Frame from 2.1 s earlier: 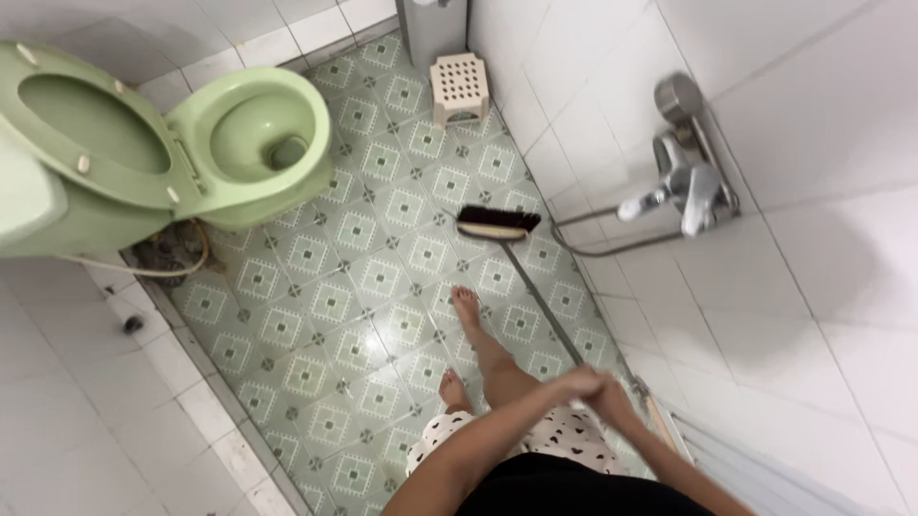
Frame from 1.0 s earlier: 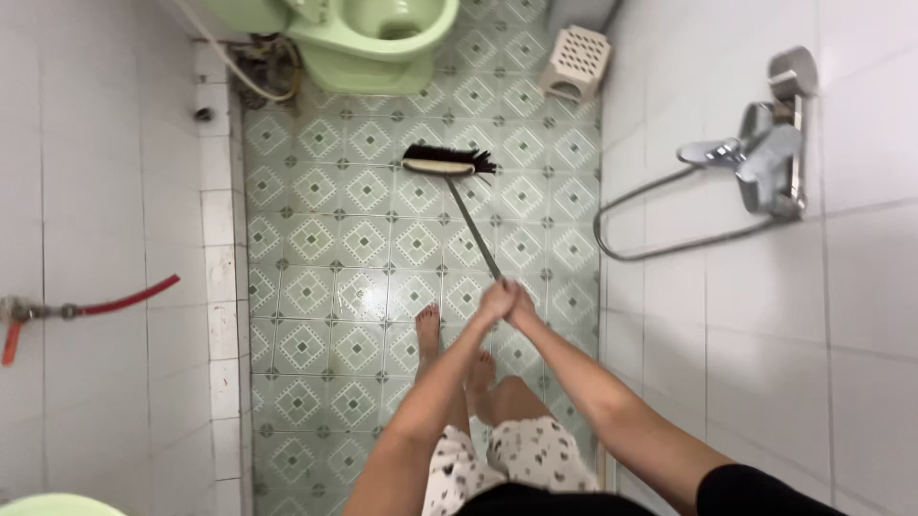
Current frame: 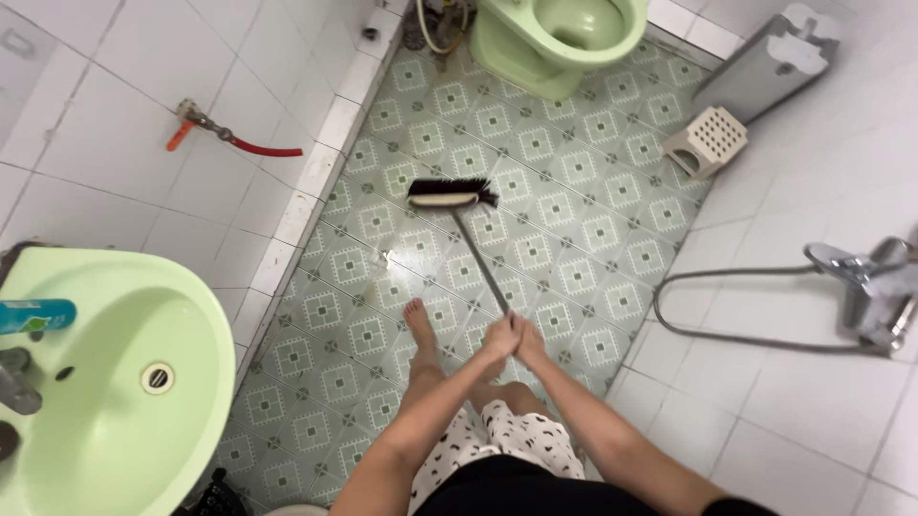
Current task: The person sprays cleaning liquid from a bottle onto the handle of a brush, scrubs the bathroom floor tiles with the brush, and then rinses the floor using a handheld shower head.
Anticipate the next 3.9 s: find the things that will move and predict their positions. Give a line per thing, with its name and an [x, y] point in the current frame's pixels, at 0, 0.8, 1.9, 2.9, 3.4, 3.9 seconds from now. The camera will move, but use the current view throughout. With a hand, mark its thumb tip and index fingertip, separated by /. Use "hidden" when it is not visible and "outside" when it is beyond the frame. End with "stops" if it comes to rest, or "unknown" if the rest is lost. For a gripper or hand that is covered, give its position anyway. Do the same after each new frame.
long-handled floor brush: [473, 248] [416, 97] [462, 123] [453, 139] [453, 179] [391, 195]
left hand: [523, 316]/[513, 311] [386, 220]/[392, 227] [439, 240]/[438, 240] [475, 255]/[477, 248] [456, 264]/[463, 255] [448, 280]/[449, 272]
right hand: [503, 332]/[510, 324] [436, 150]/[440, 146] [496, 190]/[498, 176] [517, 178]/[510, 163] [527, 212]/[514, 198] [462, 215]/[453, 206]

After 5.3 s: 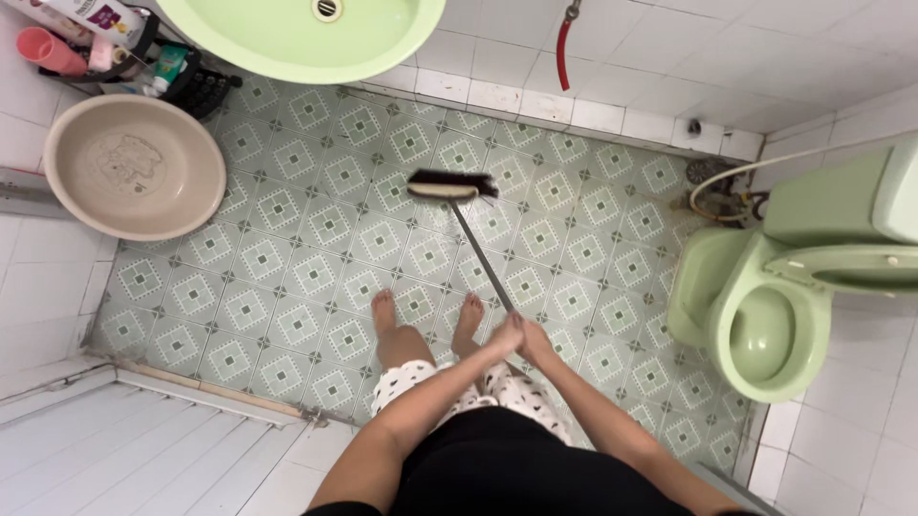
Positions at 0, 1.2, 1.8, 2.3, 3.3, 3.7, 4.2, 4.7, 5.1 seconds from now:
long-handled floor brush: [472, 242] [346, 193] [364, 247] [405, 288] [264, 174] [319, 265] [356, 250] [346, 264] [327, 249]
left hand: [527, 316]/[521, 317] [361, 262]/[365, 260] [412, 330]/[412, 325] [444, 379]/[437, 377] [308, 277]/[319, 287] [317, 380]/[311, 385] [343, 351]/[330, 358] [334, 356]/[321, 364] [280, 333]/[270, 336]
right hand: [508, 329]/[513, 324] [400, 291]/[397, 259] [388, 344]/[399, 326] [409, 387]/[421, 363] [285, 288]/[298, 247] [293, 378]/[315, 358] [318, 348]/[344, 326] [299, 361]/[330, 342] [256, 319]/[287, 309]

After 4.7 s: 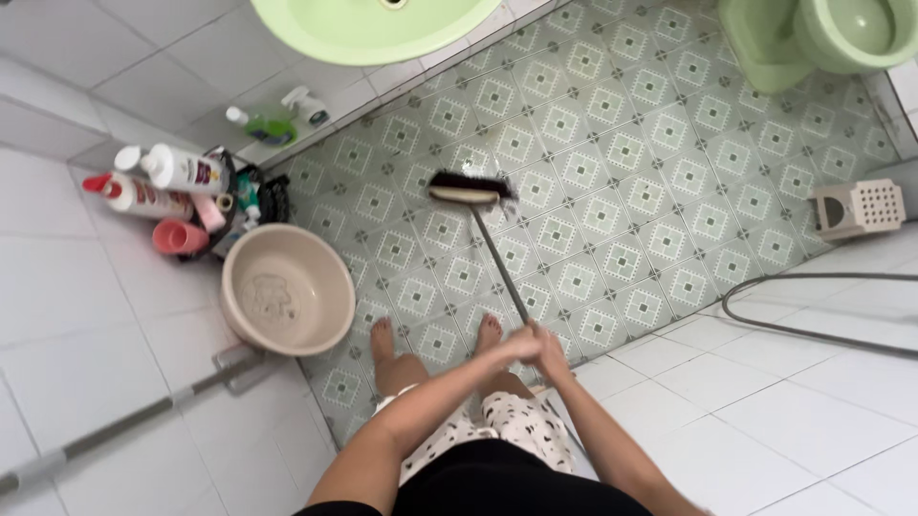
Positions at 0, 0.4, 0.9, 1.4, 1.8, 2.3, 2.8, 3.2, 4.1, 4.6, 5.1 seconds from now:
long-handled floor brush: [493, 251] [474, 248] [475, 288] [498, 331] [554, 347] [568, 352] [482, 380] [482, 264] [472, 396] [545, 284] [603, 204]
left hand: [545, 325]/[536, 345] [491, 336]/[483, 350] [473, 363]/[455, 378] [476, 419]/[457, 426] [505, 421]/[501, 427] [470, 362]/[470, 374] [466, 365]/[465, 374] [450, 342]/[451, 345] [454, 361]/[458, 365] [415, 315]/[425, 316] [456, 267]/[461, 271]
right hand: [521, 352]/[530, 321] [465, 341]/[479, 318] [460, 355]/[456, 364] [440, 423]/[470, 407] [508, 413]/[519, 407] [524, 420]/[537, 410] [477, 493]/[484, 468] [472, 363]/[482, 338] [443, 498]/[460, 476] [515, 353]/[534, 335] [577, 266]/[594, 252]

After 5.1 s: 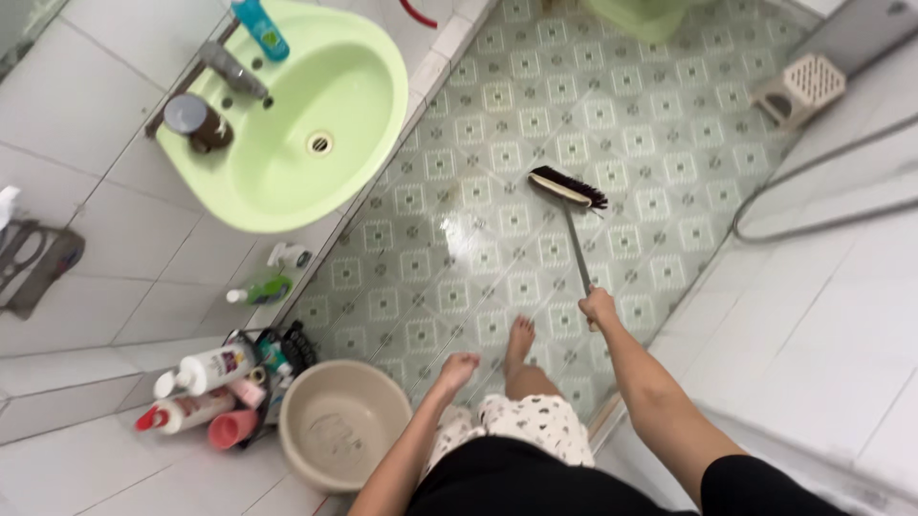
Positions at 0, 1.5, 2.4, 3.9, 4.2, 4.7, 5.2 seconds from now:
long-handled floor brush: [574, 236] [408, 207] [477, 88] outside outside [656, 60] [677, 130]
left hand: [476, 357]/[482, 357] [485, 246]/[491, 250] [542, 118]/[538, 117] [577, 26]/[571, 32] [624, 36]/[622, 41] [665, 121]/[664, 134] [625, 118]/[624, 126]
right hand: [582, 301]/[589, 280] [495, 257]/[486, 243] [550, 118]/[546, 119] [585, 18]/[577, 14] [635, 20]/[627, 16] [662, 122]/[658, 127] [656, 174]/[652, 180]

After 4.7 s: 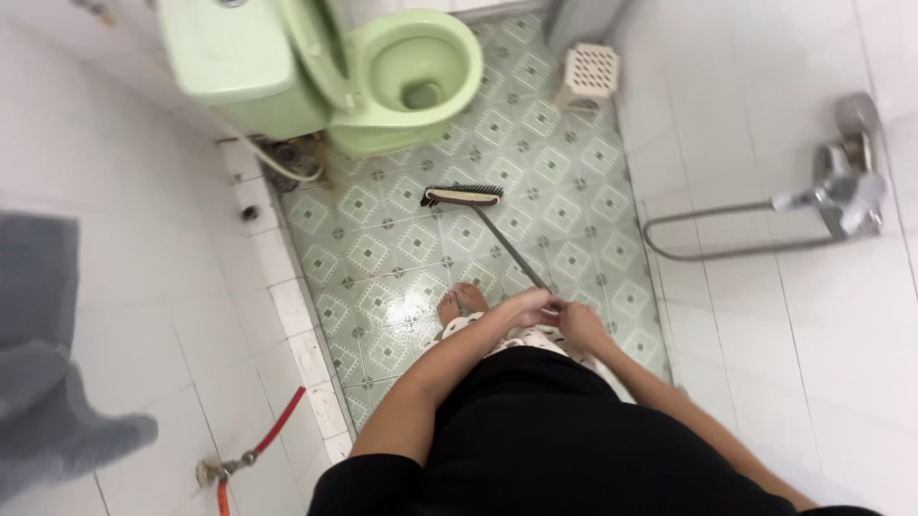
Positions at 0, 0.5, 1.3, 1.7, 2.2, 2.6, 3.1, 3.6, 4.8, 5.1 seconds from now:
long-handled floor brush: [502, 241] [571, 272] [569, 238] [576, 226] [613, 194] [614, 214] [618, 225] [617, 217] [648, 192] [667, 192]
chrome faucet lever: [861, 202] [861, 202] [861, 202] [861, 202] [861, 202] [878, 169] outside stops
left hand: [560, 300]/[568, 305] [521, 316]/[524, 309] [568, 308]/[566, 323] [569, 270]/[565, 275] [582, 225]/[582, 231] [582, 243]/[575, 252] [576, 258]/[567, 263] [572, 257]/[562, 263] [606, 206]/[619, 212] [618, 201]/[631, 205]
right hand: [561, 317]/[559, 312] [592, 346]/[590, 339] [552, 310]/[549, 311] [693, 231]/[704, 224] [741, 220]/[748, 210] [762, 215]/[759, 205] [686, 205]/[674, 201] [686, 203]/[676, 199] [696, 192]/[690, 186] [705, 178]/[698, 174]

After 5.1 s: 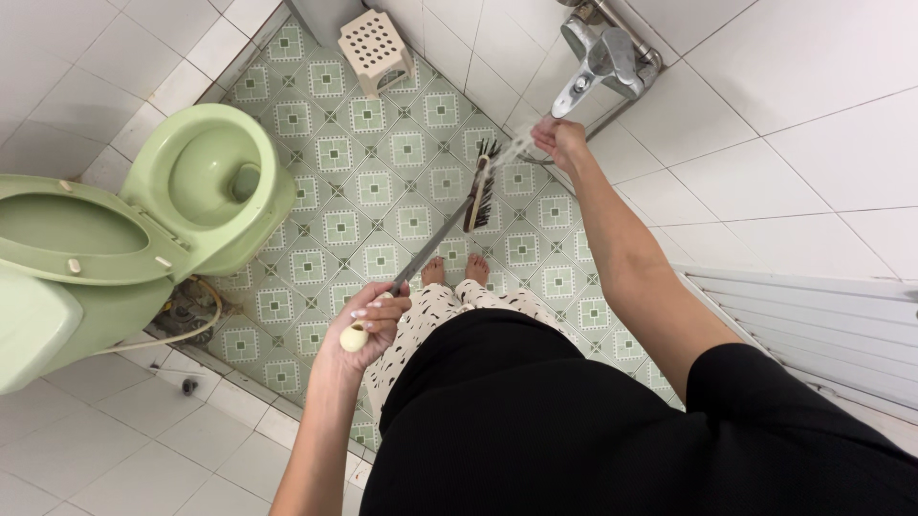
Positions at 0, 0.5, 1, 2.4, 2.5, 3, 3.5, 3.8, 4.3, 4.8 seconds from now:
long-handled floor brush: [435, 241] [438, 233] [442, 218] [436, 192] [435, 194] [398, 211] [382, 221] [361, 219] [280, 189] [88, 108]
metal handheld shower head: [585, 6] [585, 6] [585, 6] [585, 6] [621, 30] [692, 20] [541, 126] [506, 121] [400, 46] [241, 10]
left hand: [387, 284]/[395, 288] [394, 276]/[403, 279] [416, 259]/[422, 264] [426, 236]/[425, 243] [424, 241]/[425, 246] [374, 248]/[379, 253] [367, 250]/[371, 257] [351, 257]/[361, 265] [261, 223]/[270, 223] [67, 125]/[106, 129]
right hand: [547, 123]/[540, 120] [556, 121]/[548, 119] [552, 123]/[545, 123] [646, 62]/[652, 55] [628, 81]/[637, 76] [688, 104]/[705, 102] [560, 172]/[571, 168] [522, 167]/[533, 163] [443, 107]/[451, 98] [337, 82]/[345, 73]

